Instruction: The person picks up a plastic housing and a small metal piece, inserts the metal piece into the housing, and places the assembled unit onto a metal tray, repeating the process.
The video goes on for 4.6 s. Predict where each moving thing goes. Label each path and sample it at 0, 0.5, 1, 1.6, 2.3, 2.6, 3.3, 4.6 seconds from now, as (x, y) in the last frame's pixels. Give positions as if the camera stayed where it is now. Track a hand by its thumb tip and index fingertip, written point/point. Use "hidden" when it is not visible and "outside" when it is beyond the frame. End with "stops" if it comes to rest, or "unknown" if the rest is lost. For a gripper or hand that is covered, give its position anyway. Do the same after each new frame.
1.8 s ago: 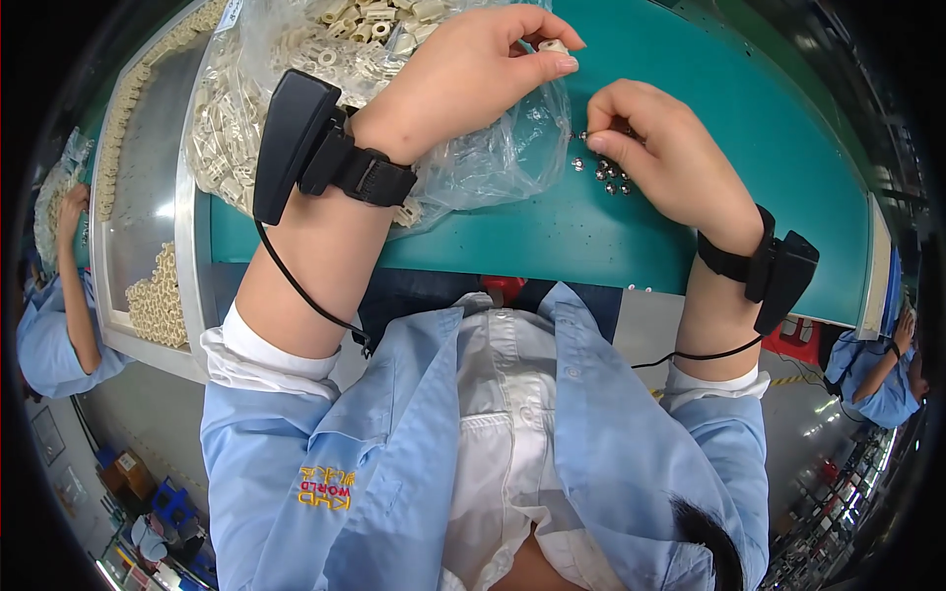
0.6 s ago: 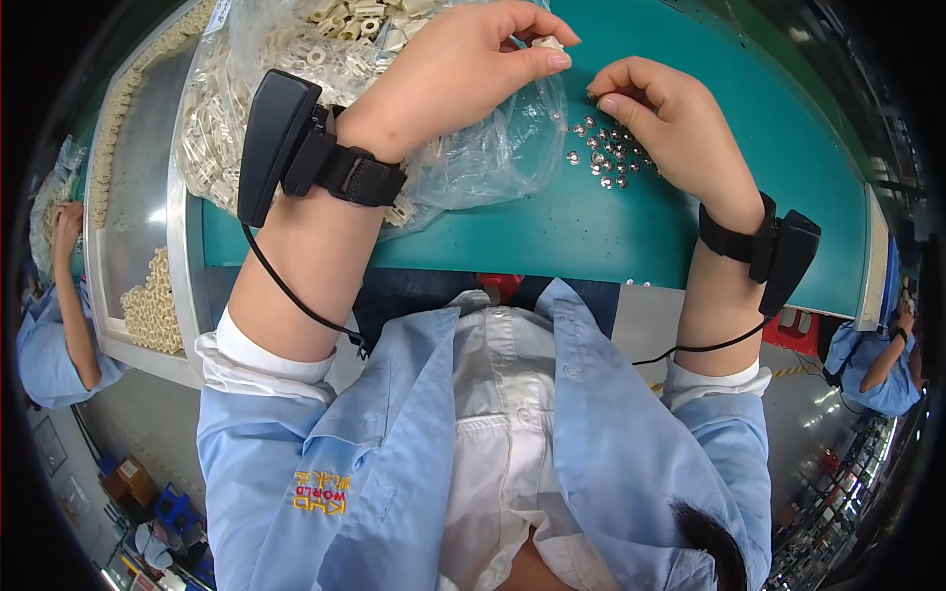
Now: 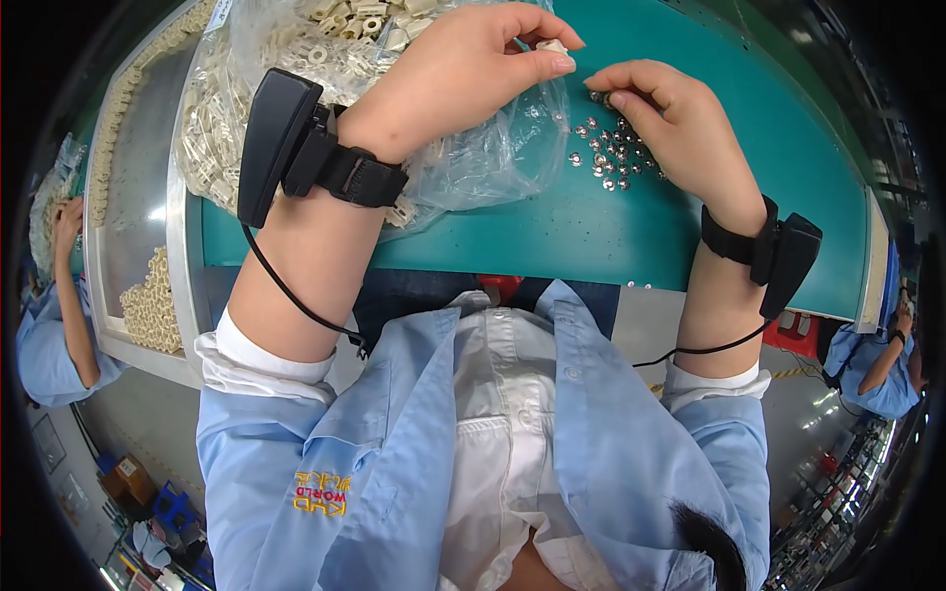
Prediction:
cream plastic housing: (551, 47) (553, 50) (551, 50) (554, 51) (554, 54) (555, 55) (554, 56) (573, 85)
left hand: (577, 61)/(575, 54) (577, 63)/(575, 59) (574, 64)/(572, 60) (575, 69)/(576, 63) (579, 70)/(578, 61) (573, 73)/(571, 68) (574, 72)/(573, 67) (583, 100)/(596, 73)
right hand: (615, 93)/(604, 84) (634, 85)/(617, 80) (619, 122)/(627, 113) (603, 124)/(611, 118) (603, 116)/(611, 108) (602, 129)/(610, 120) (596, 124)/(607, 116) (597, 82)/(614, 83)

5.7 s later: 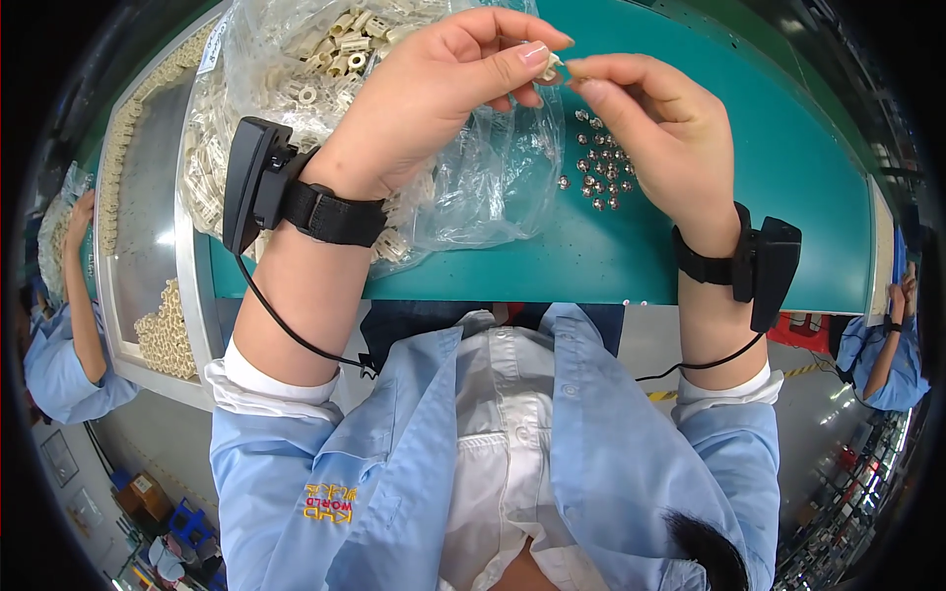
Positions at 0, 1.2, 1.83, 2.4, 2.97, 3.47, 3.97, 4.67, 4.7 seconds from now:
cream plastic housing: (547, 68) (563, 93) (559, 95) (547, 107) (539, 125) (544, 95) (507, 39) hidden hidden
left hand: (545, 49)/(562, 48) (554, 76)/(567, 75) (547, 87)/(557, 85) (558, 80)/(542, 111) (560, 88)/(530, 125) (543, 50)/(560, 101) (485, 24)/(507, 15) (144, 281)/(135, 277) (145, 284)/(135, 280)
right hand: (593, 90)/(579, 67) (579, 97)/(576, 103) (566, 101)/(565, 107) (553, 115)/(570, 123) (557, 123)/(580, 119) (582, 98)/(587, 98) (595, 48)/(594, 58) (579, 72)/(588, 88) (579, 72)/(588, 88)

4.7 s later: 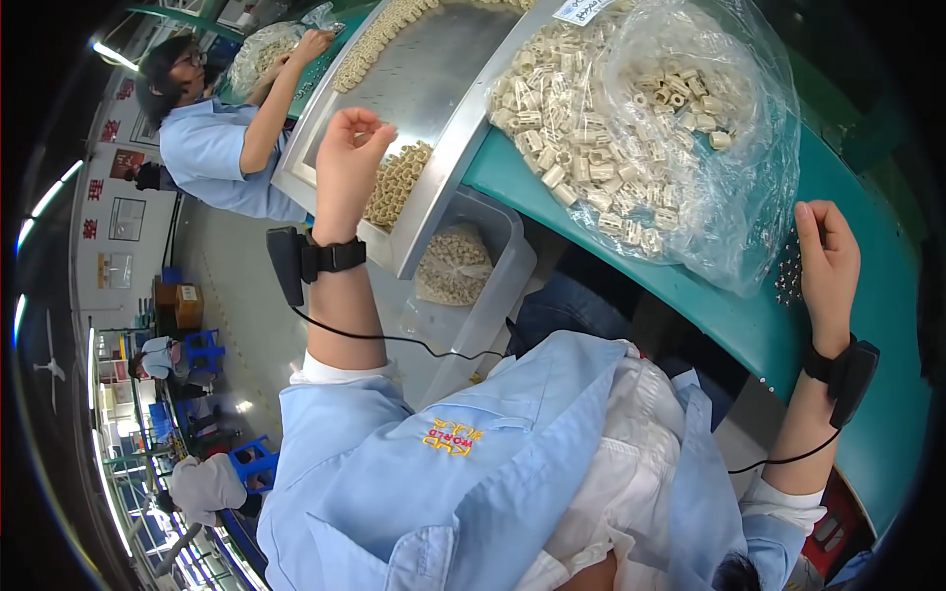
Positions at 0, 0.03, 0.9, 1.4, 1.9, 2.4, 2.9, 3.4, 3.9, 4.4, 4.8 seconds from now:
cream plastic housing: hidden hidden hidden hidden hidden hidden (666, 99) (783, 164) (784, 215) (780, 225) (784, 236)
left hand: (390, 127)/(380, 119) (384, 131)/(374, 122) (378, 154)/(375, 142) (445, 124)/(448, 109) (716, 115)/(719, 94) (696, 116)/(699, 96) (672, 107)/(675, 92) (805, 177)/(810, 153) (795, 232)/(812, 221) (788, 249)/(808, 238) (786, 256)/(809, 244)
right hand: (801, 206)/(800, 221) (801, 206)/(800, 221) (796, 207)/(797, 223) (802, 206)/(801, 218) (812, 192)/(810, 208) (815, 195)/(812, 209) (809, 196)/(807, 212) (816, 215)/(818, 223) (801, 288)/(805, 281) (791, 316)/(796, 306) (792, 316)/(797, 307)

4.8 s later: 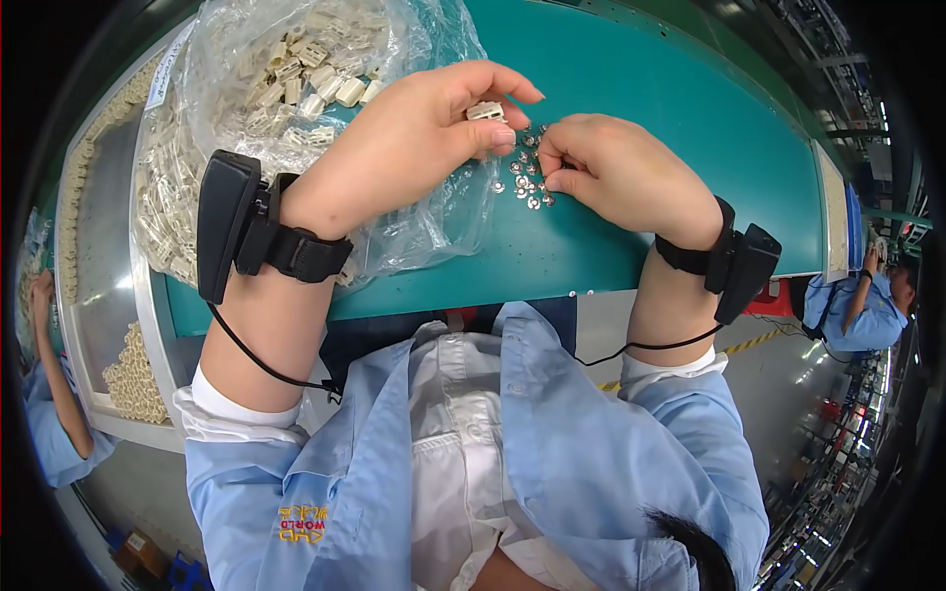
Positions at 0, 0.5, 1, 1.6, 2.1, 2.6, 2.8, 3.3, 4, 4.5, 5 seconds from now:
cream plastic housing: (485, 112) (485, 91) (494, 96) (504, 107) (493, 109) (481, 128) (475, 133) (467, 140) (478, 114) (471, 119) (477, 98)
small round metal piece: hidden (565, 123) (548, 105) hidden hidden hidden hidden hidden hidden hidden hidden
left hand: (499, 132)/(526, 97) (509, 97)/(506, 86) (496, 69)/(507, 85) (500, 78)/(505, 98) (493, 75)/(497, 98) (498, 84)/(489, 115) (489, 91)/(484, 117) (482, 107)/(485, 131) (487, 70)/(497, 100) (484, 63)/(496, 91) (470, 50)/(492, 83)
right hand: (559, 177)/(559, 165) (571, 124)/(566, 117) (554, 110)/(541, 85) (524, 103)/(516, 93) (506, 115)/(511, 113) (491, 130)/(508, 120) (487, 134)/(503, 122) (487, 136)/(496, 122) (494, 118)/(496, 95) (489, 116)/(489, 102) (501, 112)/(492, 94)

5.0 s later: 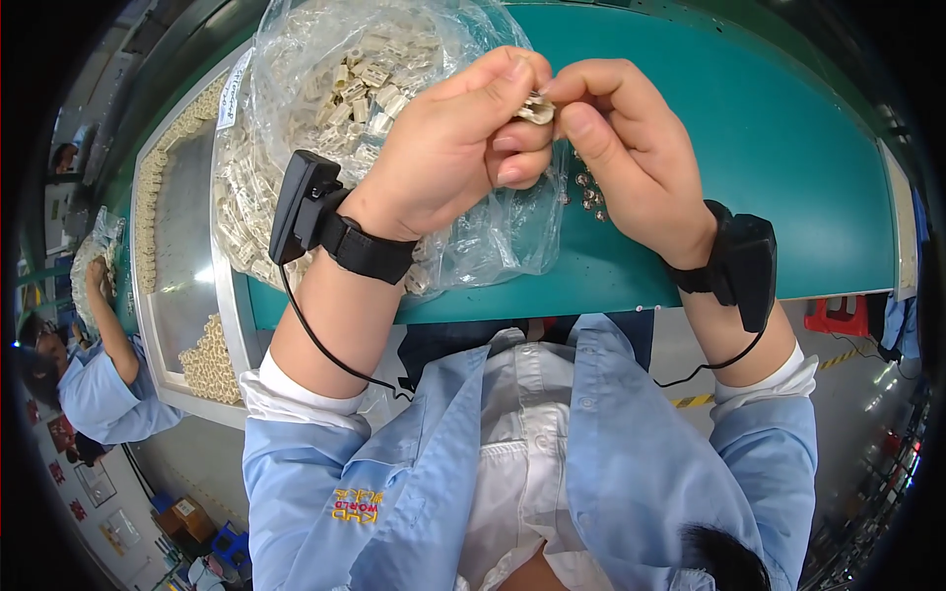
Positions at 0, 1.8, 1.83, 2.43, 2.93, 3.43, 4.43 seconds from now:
left hand: (524, 63)/(549, 94) (214, 312)/(209, 308) (214, 312)/(210, 309) (313, 202)/(307, 188) (420, 110)/(407, 93) (402, 122)/(393, 104) (368, 119)/(373, 107)
right hand: (561, 121)/(550, 105) (582, 88)/(574, 82) (582, 88)/(575, 83) (589, 72)/(584, 67) (594, 67)/(591, 64) (583, 76)/(581, 74) (580, 81)/(580, 80)

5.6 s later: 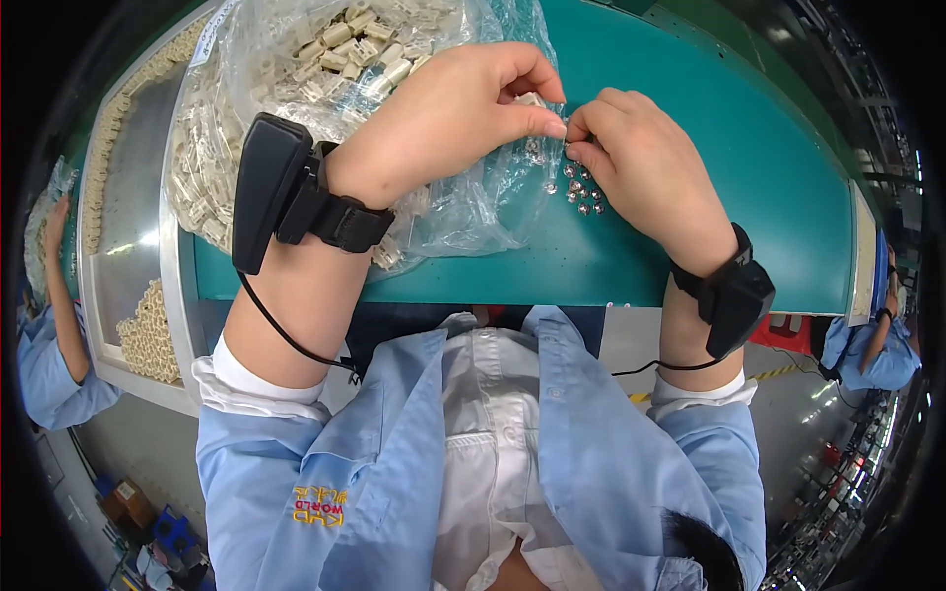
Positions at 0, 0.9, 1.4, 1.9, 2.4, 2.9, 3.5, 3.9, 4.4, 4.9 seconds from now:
cream plastic housing: (529, 102) hidden hidden hidden (534, 81) (557, 83) (563, 94) (571, 96) (570, 61) (552, 22)
left hand: (548, 126)/(546, 102) (571, 105)/(565, 101) (562, 100)/(556, 113) (579, 109)/(574, 111) (558, 48)/(553, 69) (555, 51)/(556, 77) (560, 67)/(559, 89) (568, 113)/(574, 112) (564, 43)/(607, 86) (521, 12)/(534, 12)
right hand: (577, 150)/(586, 142) (583, 98)/(591, 88) (581, 104)/(566, 84) (584, 109)/(581, 87) (600, 90)/(589, 74) (590, 98)/(578, 83) (579, 103)/(569, 104) (574, 98)/(562, 102) (596, 95)/(581, 100) (611, 84)/(604, 97)

